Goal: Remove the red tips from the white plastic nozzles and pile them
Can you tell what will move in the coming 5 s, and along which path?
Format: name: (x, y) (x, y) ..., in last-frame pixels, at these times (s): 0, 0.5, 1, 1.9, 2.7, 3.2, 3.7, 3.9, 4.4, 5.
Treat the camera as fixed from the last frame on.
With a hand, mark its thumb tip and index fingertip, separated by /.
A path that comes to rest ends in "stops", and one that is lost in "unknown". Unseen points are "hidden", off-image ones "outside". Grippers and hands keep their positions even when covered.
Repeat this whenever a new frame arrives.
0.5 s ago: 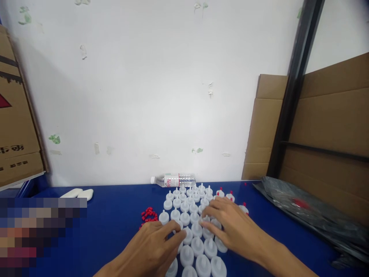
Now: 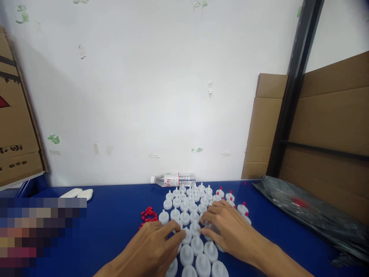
white plastic nozzle: (209, 231) (207, 228) (202, 220) (197, 230) (196, 235) (197, 237) (197, 237) (197, 238) (196, 239) (196, 241)
left hand: (172, 241)/(186, 237) (172, 242)/(187, 238) (174, 241)/(188, 237) (172, 245)/(192, 241) (171, 245)/(191, 240) (171, 247)/(190, 242) (172, 248)/(191, 243) (174, 248)/(192, 243) (174, 247)/(191, 243) (178, 250)/(192, 246)
right hand: (203, 229)/(204, 228) (205, 235)/(204, 227) (203, 227)/(196, 218) (196, 242)/(189, 223) (195, 247)/(188, 228) (196, 248)/(188, 230) (196, 248)/(189, 231) (196, 249)/(189, 232) (195, 251)/(188, 233) (196, 252)/(189, 236)

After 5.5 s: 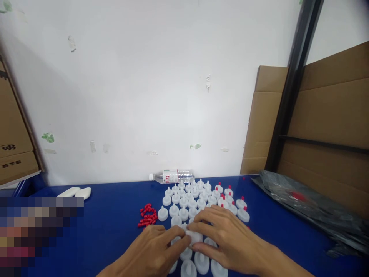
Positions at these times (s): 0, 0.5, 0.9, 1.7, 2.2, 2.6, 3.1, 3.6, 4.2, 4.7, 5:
left hand: (178, 244)/(191, 239) (175, 243)/(190, 238) (174, 243)/(190, 239) (174, 246)/(190, 245) (175, 248)/(188, 248) (175, 248)/(187, 249) (177, 248)/(188, 250) (178, 248)/(189, 249) (177, 247)/(188, 249) (178, 249)/(189, 250) (176, 247)/(190, 246)
right hand: (194, 248)/(187, 232) (194, 249)/(187, 233) (194, 250)/(187, 233) (195, 251)/(187, 236) (195, 253)/(188, 237) (195, 252)/(189, 238) (195, 254)/(189, 239) (195, 253)/(190, 239) (195, 252)/(191, 239) (195, 253)/(192, 241) (195, 250)/(191, 238)

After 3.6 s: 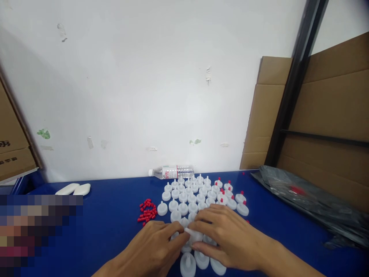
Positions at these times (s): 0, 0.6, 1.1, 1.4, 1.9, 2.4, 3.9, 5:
left hand: (177, 242)/(187, 243) (176, 242)/(187, 244) (177, 243)/(188, 244) (175, 241)/(189, 241) (175, 232)/(189, 223) (176, 233)/(189, 227) (175, 234)/(187, 230) (179, 236)/(188, 231)
right hand: (194, 247)/(189, 233) (194, 246)/(190, 233) (194, 247)/(191, 235) (194, 244)/(190, 232) (195, 239)/(187, 226) (194, 241)/(188, 228) (194, 244)/(187, 230) (195, 246)/(187, 230)

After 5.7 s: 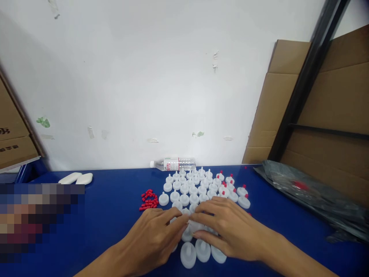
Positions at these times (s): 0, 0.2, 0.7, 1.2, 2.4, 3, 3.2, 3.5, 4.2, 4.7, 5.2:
white plastic nozzle: (196, 225) (196, 226) (196, 226) (196, 227) (196, 227) (197, 224) (197, 221) (197, 214) (219, 175) (211, 193) (204, 205)
left hand: (182, 226)/(190, 221) (182, 226)/(190, 220) (181, 227)/(191, 221) (183, 227)/(191, 220) (184, 227)/(188, 226) (182, 225)/(191, 221) (183, 222)/(190, 218) (182, 219)/(186, 213) (163, 190)/(168, 185) (157, 185)/(161, 186) (154, 190)/(155, 197)
right hand: (196, 236)/(188, 221) (196, 236)/(188, 222) (196, 237)/(189, 222) (195, 235)/(189, 223) (196, 236)/(189, 224) (196, 234)/(190, 219) (196, 232)/(191, 217) (196, 223)/(194, 208) (219, 177)/(215, 172) (209, 190)/(209, 189) (203, 201)/(206, 205)

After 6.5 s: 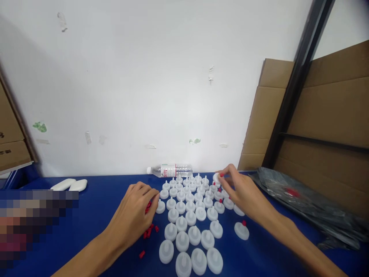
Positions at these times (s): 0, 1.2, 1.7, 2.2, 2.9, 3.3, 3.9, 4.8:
white plastic nozzle: (220, 207) (220, 207) (220, 207) (218, 207) (204, 211) (186, 229) (221, 183) (223, 189)
small red tip: (221, 201) (221, 201) (221, 201) (211, 204) (195, 208) hidden hidden hidden
left hand: (157, 196)/(159, 200) (164, 204)/(159, 220) (150, 193)/(153, 197) (149, 196)/(148, 203) (171, 216)/(166, 223) (176, 235)/(176, 248) (160, 201)/(158, 213) (155, 196)/(155, 206)
right hand: (219, 179)/(219, 179) (215, 183)/(213, 180) (216, 189)/(215, 191) (216, 197)/(222, 199) (201, 209)/(194, 208) (187, 244)/(180, 232) (216, 182)/(216, 181) (222, 190)/(219, 192)

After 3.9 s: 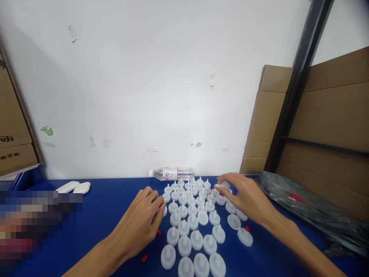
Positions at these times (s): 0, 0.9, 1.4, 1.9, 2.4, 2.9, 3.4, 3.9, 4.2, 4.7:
white plastic nozzle: (221, 199) (221, 199) (221, 200) (217, 185) (200, 223) (192, 215) (192, 231) (215, 201) (224, 190) (222, 191)
small red tip: hidden hidden hidden hidden (199, 239) (181, 221) (182, 232) hidden hidden hidden
left hand: (164, 204)/(162, 216) (158, 199)/(158, 209) (161, 202)/(159, 214) (164, 206)/(165, 216) (193, 251)/(189, 231) (178, 226)/(185, 228) (181, 234)/(184, 238) (172, 222)/(169, 239) (158, 200)/(157, 213) (153, 202)/(156, 207)
right hand: (219, 186)/(218, 185) (224, 193)/(221, 196) (225, 202)/(219, 198) (218, 189)/(212, 183) (193, 227)/(205, 227) (193, 226)/(192, 209) (189, 239)/(185, 227) (213, 196)/(207, 196) (219, 184)/(222, 188) (219, 183)/(217, 188)

